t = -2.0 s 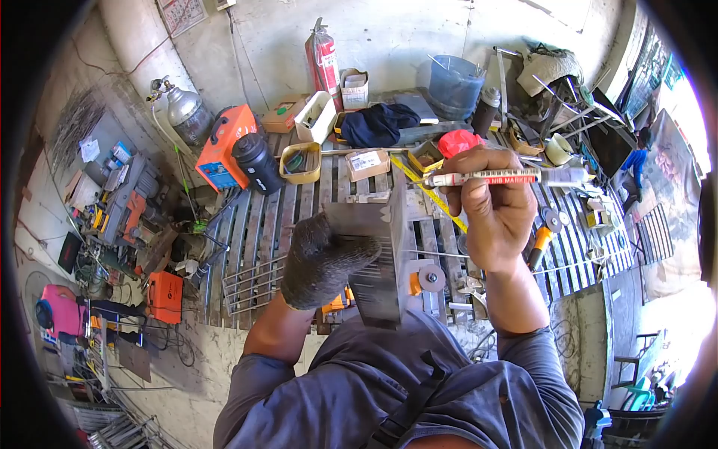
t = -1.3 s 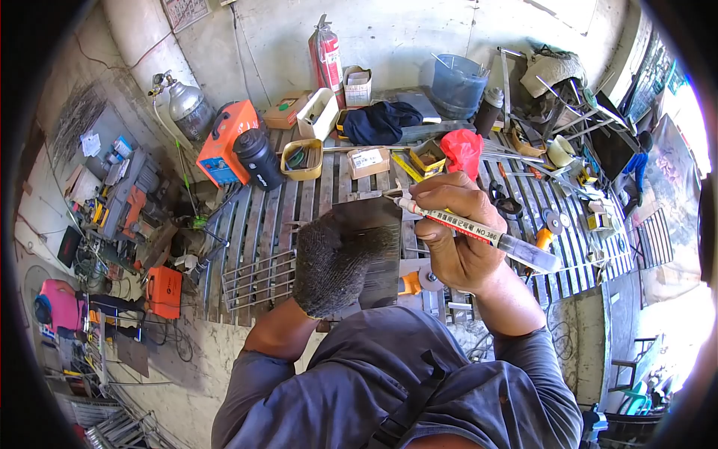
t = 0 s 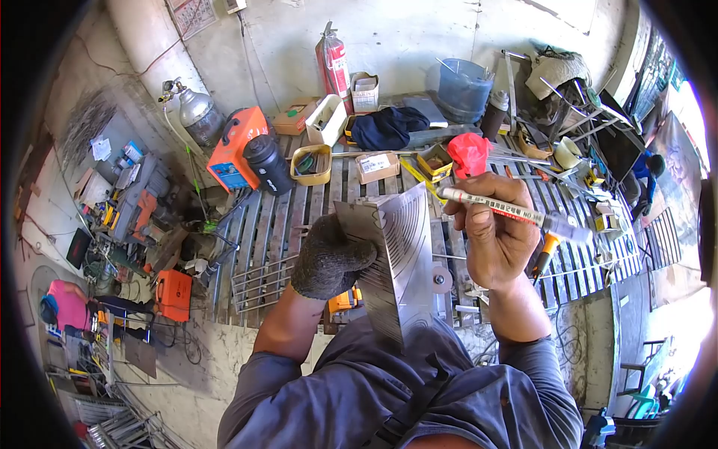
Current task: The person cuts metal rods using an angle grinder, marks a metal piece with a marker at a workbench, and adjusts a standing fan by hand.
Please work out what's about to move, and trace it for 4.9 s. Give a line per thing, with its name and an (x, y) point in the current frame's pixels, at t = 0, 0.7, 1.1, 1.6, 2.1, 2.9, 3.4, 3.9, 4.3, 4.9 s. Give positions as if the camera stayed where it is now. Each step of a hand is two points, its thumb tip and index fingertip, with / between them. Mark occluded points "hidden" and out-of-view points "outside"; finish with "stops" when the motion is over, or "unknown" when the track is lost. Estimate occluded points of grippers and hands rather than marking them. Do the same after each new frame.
white marker pen: (514, 213) (476, 233) (454, 229) (433, 225) (428, 205) (423, 237) hidden hidden hidden hidden
steel angle square ruler: (398, 258) (419, 231) (430, 230) hidden hidden (453, 236) (453, 236) hidden hidden hidden
short metal bar: (357, 219) (365, 242) (380, 257) (370, 256) (370, 256) (370, 256) (370, 256) (370, 256) hidden hidden
left hand: (368, 255)/(374, 219) (356, 231)/(365, 228) (373, 266)/(376, 255) (409, 244)/(405, 240) (383, 224)/(383, 220) (394, 246)/(398, 238) (378, 258)/(376, 258) (313, 406)/(300, 403) outside outside
right hand: (473, 210)/(468, 191) (441, 232)/(447, 228) (451, 240)/(444, 233) (429, 234)/(433, 232) (424, 199)/(422, 209) (412, 229)/(410, 240) (424, 294)/(427, 297) (373, 372)/(375, 366) (349, 390)/(343, 385) (266, 421)/(267, 416)

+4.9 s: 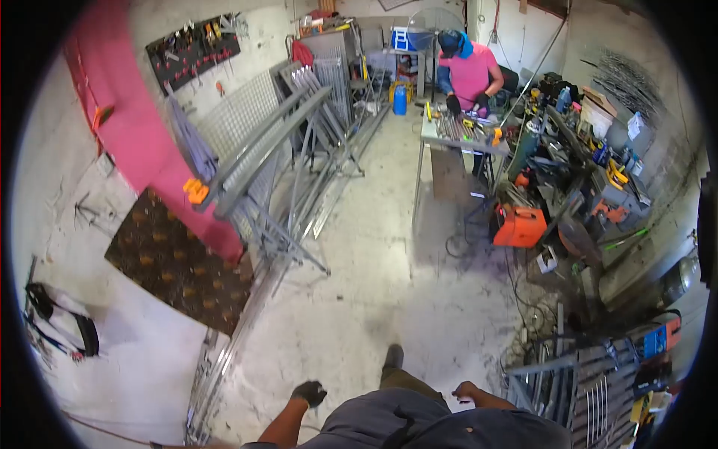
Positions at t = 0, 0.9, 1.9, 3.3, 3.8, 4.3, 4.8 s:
left hand: (327, 394)/(320, 386) (312, 239)/(305, 244) (341, 147)/(338, 151) (364, 87)/(362, 89) (387, 72)/(386, 72) (421, 42)/(421, 44) (429, 35)/(431, 36)
right hand: (452, 397)/(457, 397) (439, 237)/(435, 241) (387, 104)/(390, 105) (417, 79)/(419, 80) (424, 88)/(424, 90) (435, 51)/(437, 51) (415, 15)/(419, 12)

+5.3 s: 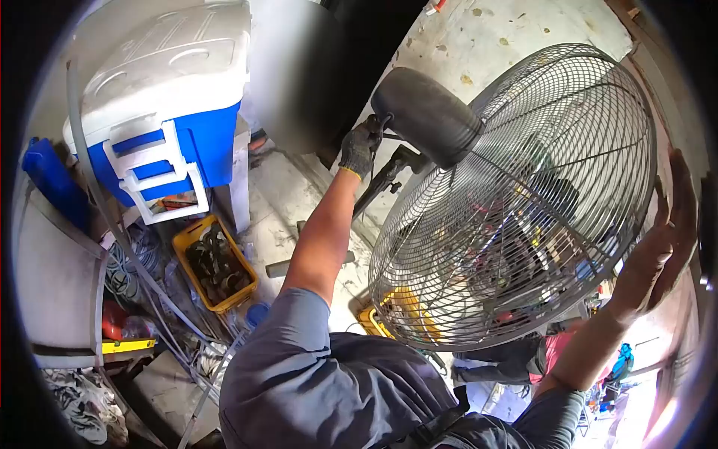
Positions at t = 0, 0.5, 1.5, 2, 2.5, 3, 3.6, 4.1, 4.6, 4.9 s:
large black standing fan: (505, 191) (497, 191) (501, 192) (502, 193) (504, 193) (502, 192) (499, 193) (499, 195) (491, 218) (491, 218)
left hand: (377, 128)/(379, 121) (371, 121)/(378, 127) (367, 122)/(372, 126) (375, 117)/(381, 124) (369, 117)/(372, 124) (371, 120)/(378, 122) (368, 117)/(375, 119) (368, 119)/(374, 124) (357, 121)/(374, 134) (254, 210)/(265, 215)
right hand: (675, 240)/(683, 158) (678, 209)/(675, 126) (678, 245)/(685, 165) (681, 251)/(688, 183) (673, 268)/(685, 201) (675, 265)/(684, 201) (672, 271)/(685, 210) (668, 288)/(686, 224) (642, 295)/(660, 240) (553, 265)/(555, 250)

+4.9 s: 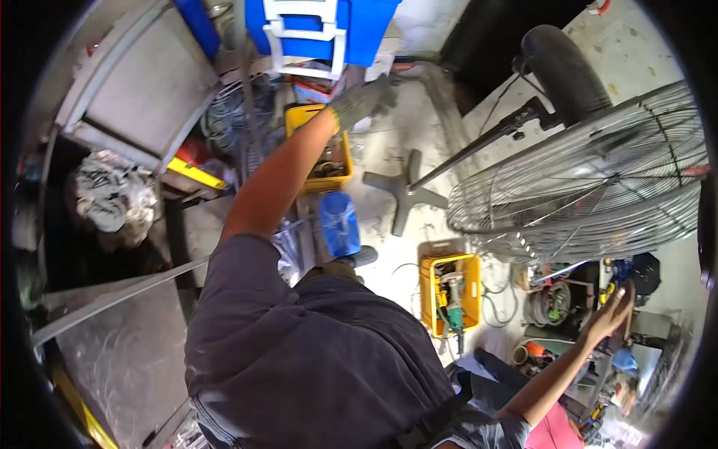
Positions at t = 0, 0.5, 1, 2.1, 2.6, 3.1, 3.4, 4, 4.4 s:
large black standing fan: (589, 174) (589, 174) (589, 174) (613, 160) (615, 176) (606, 180) (609, 180) (613, 189) (611, 193)
left hand: (382, 87)/(391, 99) (271, 227)/(278, 243) (294, 195)/(296, 192) (521, 66)/(526, 74) (515, 73)/(509, 75) (491, 74)/(498, 81) (488, 51)/(496, 56) (511, 76)/(509, 85) (516, 73)/(521, 74)
right hand: (623, 290)/(630, 283) (454, 328)/(450, 329) (452, 313)/(450, 313) (393, 190)/(407, 199) (390, 179)/(405, 187) (505, 88)/(507, 99) (515, 83)/(519, 91) (534, 85)/(535, 82) (531, 95)/(535, 93)

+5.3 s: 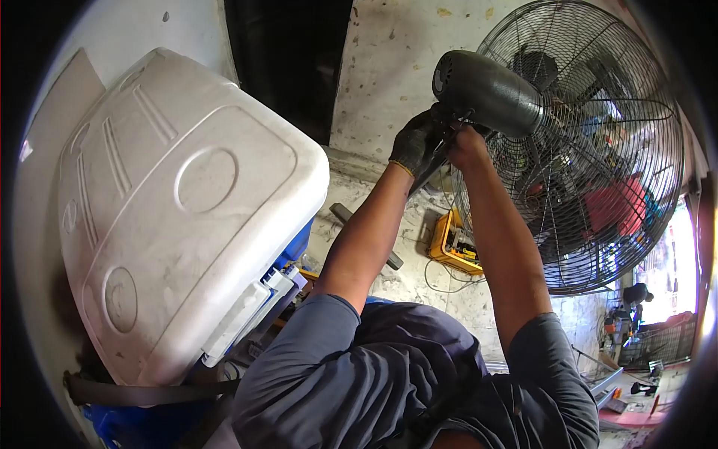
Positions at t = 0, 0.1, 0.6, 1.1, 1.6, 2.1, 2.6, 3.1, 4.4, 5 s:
large black standing fan: (555, 135) (556, 133) (556, 135) (553, 136) (555, 139) (556, 137) (564, 159) (556, 159) (558, 160) (560, 153)
left hand: (433, 117)/(440, 110) (430, 117)/(436, 111) (431, 117)/(429, 116) (426, 117)/(423, 108) (430, 112)/(424, 101) (431, 110)/(431, 101) (434, 105)/(437, 101) (440, 117)/(442, 103) (434, 112)/(436, 100) (435, 120)/(438, 111)
right hand: (451, 120)/(442, 114) (450, 121)/(442, 116) (446, 120)/(445, 117) (481, 143)/(478, 141) (663, 198)/(678, 184) (656, 206)/(680, 194) (656, 219)/(676, 207) (664, 214)/(668, 207) (657, 216)/(660, 217) (657, 215)/(659, 207)

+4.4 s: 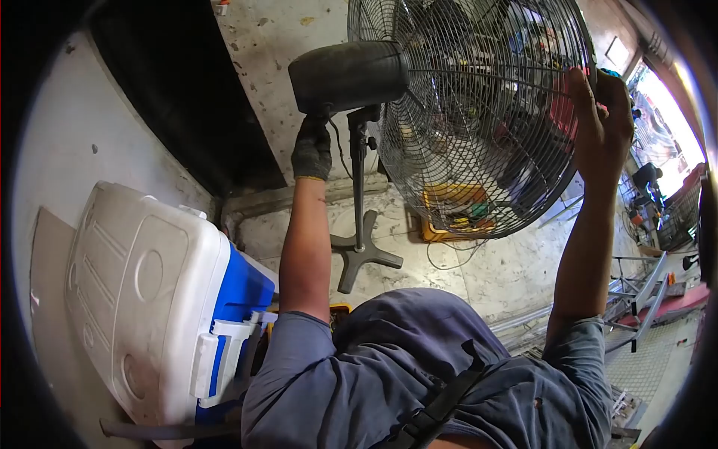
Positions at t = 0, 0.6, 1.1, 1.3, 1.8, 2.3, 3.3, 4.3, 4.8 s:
large black standing fan: (454, 92) (460, 85) (461, 82) (460, 81) (458, 78) (457, 74) (454, 72) (467, 85) (472, 79)
left hand: (315, 122)/(313, 110) (318, 128)/(317, 119) (316, 134)/(317, 124) (314, 134)/(320, 123) (328, 134)/(326, 129) (330, 140)/(336, 132) (338, 163)/(338, 156) (342, 140)/(353, 140) (353, 138)/(366, 139)
right hand: (573, 73)/(585, 72) (583, 74)/(584, 65) (585, 73)/(584, 64) (583, 71)/(581, 64) (583, 67)/(579, 57) (581, 75)/(581, 66) (573, 79)/(580, 68) (556, 135)/(557, 117) (555, 134)/(551, 115)

